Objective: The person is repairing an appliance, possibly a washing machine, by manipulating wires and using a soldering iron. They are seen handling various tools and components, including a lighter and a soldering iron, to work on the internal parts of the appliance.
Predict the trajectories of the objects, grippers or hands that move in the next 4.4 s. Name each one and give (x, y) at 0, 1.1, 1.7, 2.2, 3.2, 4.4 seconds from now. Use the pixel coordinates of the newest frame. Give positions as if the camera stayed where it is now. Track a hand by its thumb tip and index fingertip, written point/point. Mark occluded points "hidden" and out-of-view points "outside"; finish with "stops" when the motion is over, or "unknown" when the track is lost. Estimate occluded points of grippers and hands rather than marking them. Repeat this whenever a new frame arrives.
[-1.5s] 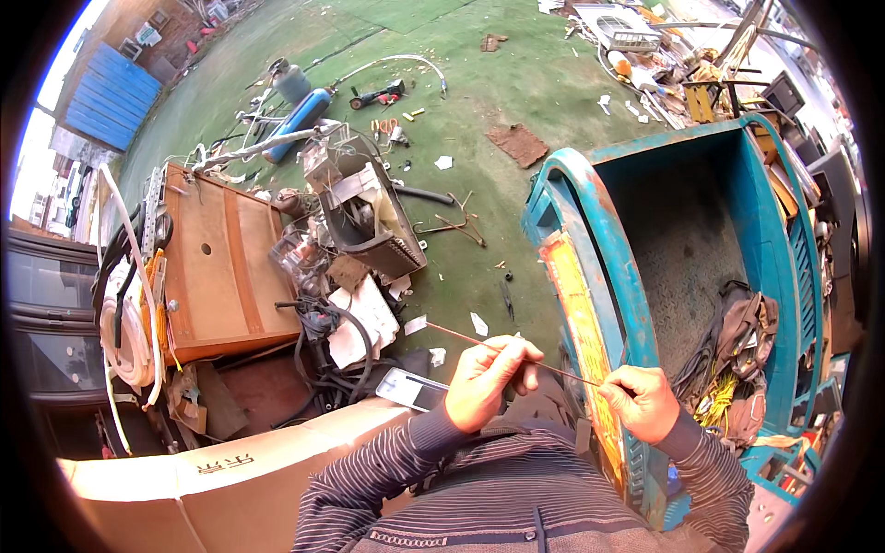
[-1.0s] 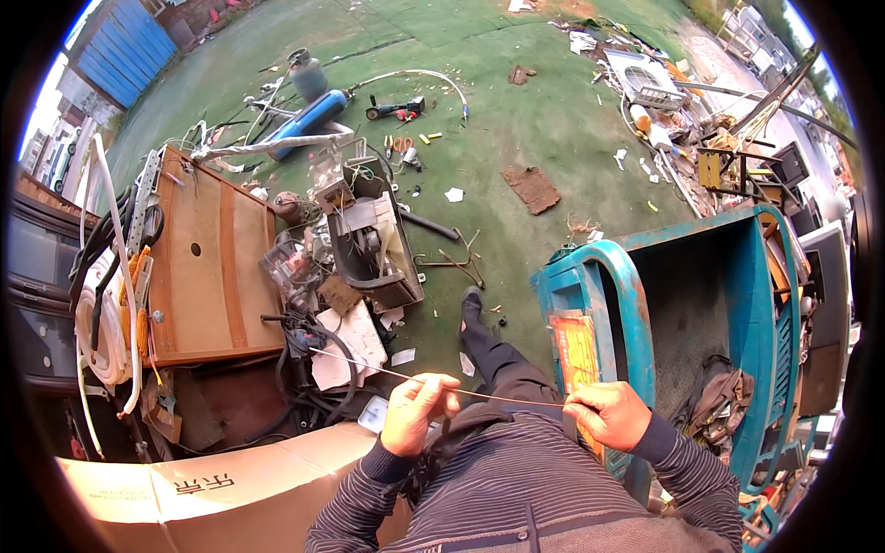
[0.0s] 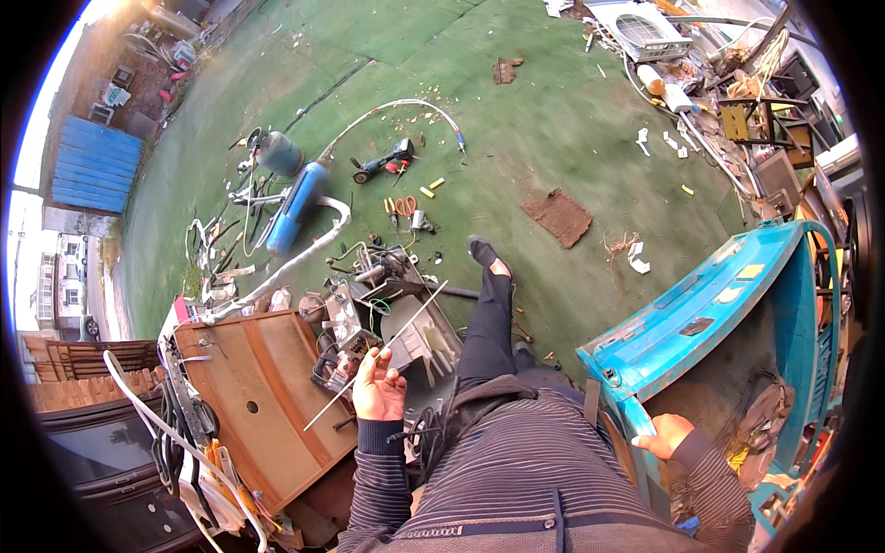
thin copper brazing rod: (378, 354) (354, 317) (478, 242) (482, 225) (462, 276) (462, 276)
blue-handled gas torch: (462, 145) (462, 145) (462, 145) (462, 145) (435, 153) (412, 181)
left hand: (368, 357)/(374, 352) (350, 297)/(351, 294) (489, 257)/(493, 254) (494, 237)/(499, 228) (421, 240)/(425, 232) (401, 264)/(398, 255)
right hand: (635, 444)/(655, 440) (498, 119)/(505, 121) (448, 76)/(454, 77) (437, 102)/(439, 101) (440, 147)/(436, 146) (391, 249)/(385, 256)

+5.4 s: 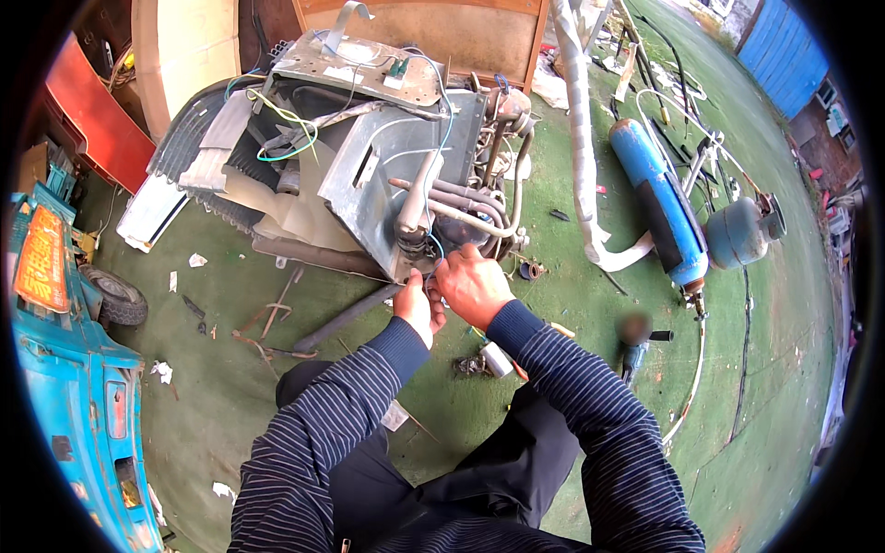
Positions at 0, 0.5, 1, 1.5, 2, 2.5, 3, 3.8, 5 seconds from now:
copper pipe assembly with valve: (436, 205) (460, 204) (474, 200) (476, 196) (469, 193) (458, 217) (438, 208) (466, 213) (459, 221)
left hand: (415, 269)/(433, 285) (420, 267)/(444, 279) (426, 264)/(455, 269) (420, 251)/(447, 261) (413, 244)/(439, 253) (408, 290)/(429, 297) (393, 280)/(410, 285) (407, 246)/(430, 250) (423, 270)/(440, 277)
right hand: (447, 281)/(456, 276) (449, 278)/(458, 274) (467, 283)/(473, 268) (453, 266)/(464, 260) (442, 261)/(457, 258) (426, 282)/(443, 275) (421, 277)/(426, 267) (414, 263)/(421, 257) (458, 300)/(471, 282)

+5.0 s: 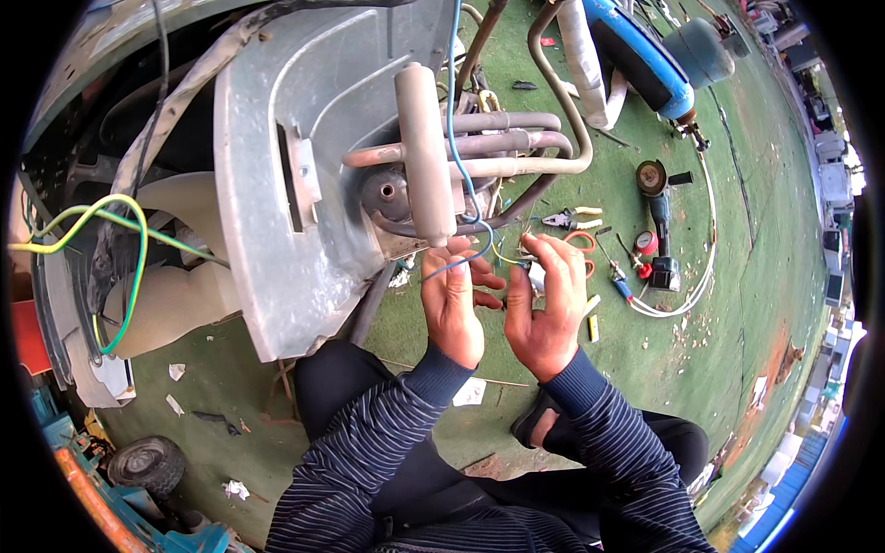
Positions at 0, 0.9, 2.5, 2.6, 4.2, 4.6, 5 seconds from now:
copper pipe assembly with valve: (463, 159) (481, 158) (469, 152) (471, 151) (395, 191) (387, 199) (394, 157)
left hand: (456, 258)/(473, 247) (428, 251)/(441, 273) (434, 216)/(351, 165) (439, 175)/(362, 118) (369, 252)/(390, 251) (374, 221)/(400, 242) (376, 203)/(392, 236)
right hand: (520, 269)/(531, 241) (524, 326)/(529, 320) (523, 142)/(478, 166) (526, 136)/(479, 165) (435, 268)/(407, 271) (429, 221)/(417, 246) (453, 186)/(444, 235)

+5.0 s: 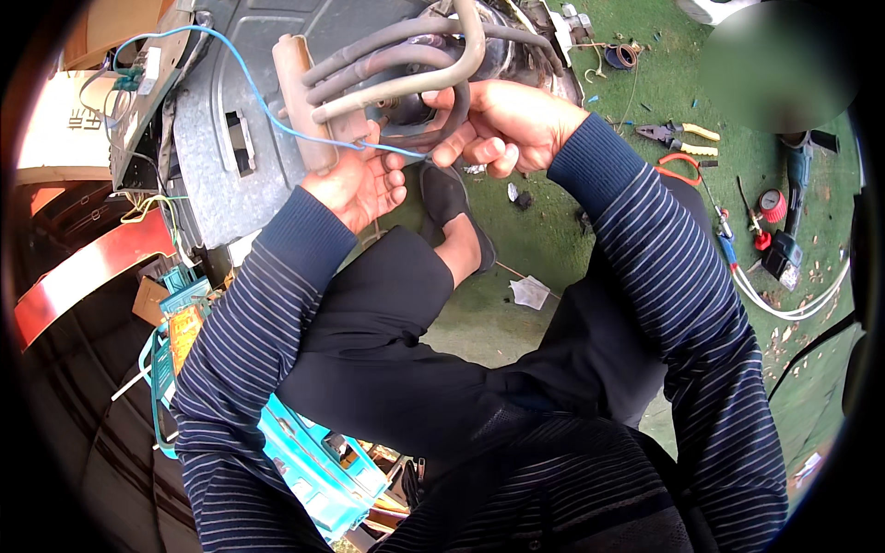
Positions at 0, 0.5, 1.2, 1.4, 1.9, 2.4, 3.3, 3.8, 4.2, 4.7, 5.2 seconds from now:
copper pipe assembly with valve: (373, 76) (373, 88) (371, 111) (370, 117) (389, 102) (367, 124) (368, 149) (357, 138) (377, 116) (378, 105) (368, 121)
left hand: (370, 117)/(399, 140) (365, 134)/(396, 161) (351, 127)/(396, 120) (352, 130)/(398, 123) (371, 117)/(384, 127) (349, 157)/(391, 152) (349, 150)/(383, 137) (336, 142)/(382, 136) (352, 134)/(385, 124) (358, 145)/(388, 130) (357, 118)/(397, 117)
right hand: (429, 95)/(428, 142) (436, 116)/(414, 146) (397, 138)/(395, 149) (403, 135)/(385, 143) (480, 154)/(467, 160) (393, 126)/(372, 160) (369, 135)/(357, 167) (366, 126)/(346, 157) (460, 162)/(450, 170) (456, 150)/(449, 131) (442, 180)/(401, 172)

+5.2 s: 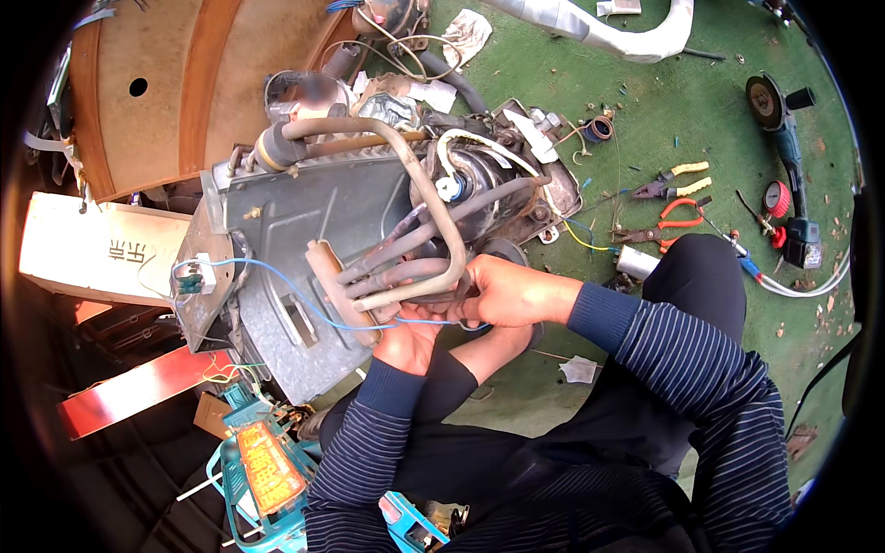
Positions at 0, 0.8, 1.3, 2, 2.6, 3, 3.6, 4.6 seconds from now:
left hand: (385, 276)/(418, 263) (382, 260)/(419, 247) (390, 267)/(411, 253) (431, 283)/(453, 290) (378, 289)/(414, 260) (405, 287)/(431, 269) (414, 274)/(437, 249) (392, 303)/(412, 271)
right hand: (467, 315)/(432, 314) (456, 305)/(435, 269) (430, 253)/(428, 265) (421, 233)/(460, 266) (441, 294)/(430, 277) (483, 329)/(491, 304) (463, 343)/(444, 297) (434, 337)/(429, 317)

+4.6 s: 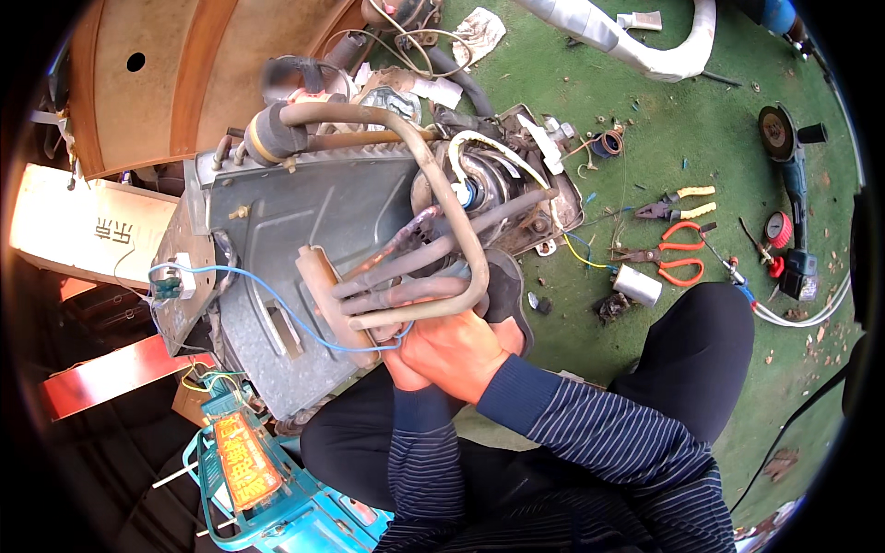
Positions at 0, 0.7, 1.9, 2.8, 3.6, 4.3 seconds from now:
copper pipe assembly with valve: (398, 294) (384, 296) (390, 293) (393, 295) (377, 288) (374, 286)
left hand: (383, 311)/(406, 278) (391, 316)/(408, 298) (385, 305)/(400, 276) (406, 326)/(398, 296) (318, 410)/(302, 407) (474, 357)/(488, 349)
right hand: (425, 349)/(421, 328) (447, 331)/(451, 327) (432, 316)/(423, 322) (445, 328)/(466, 331) (568, 384)/(549, 374) (457, 323)/(443, 303)

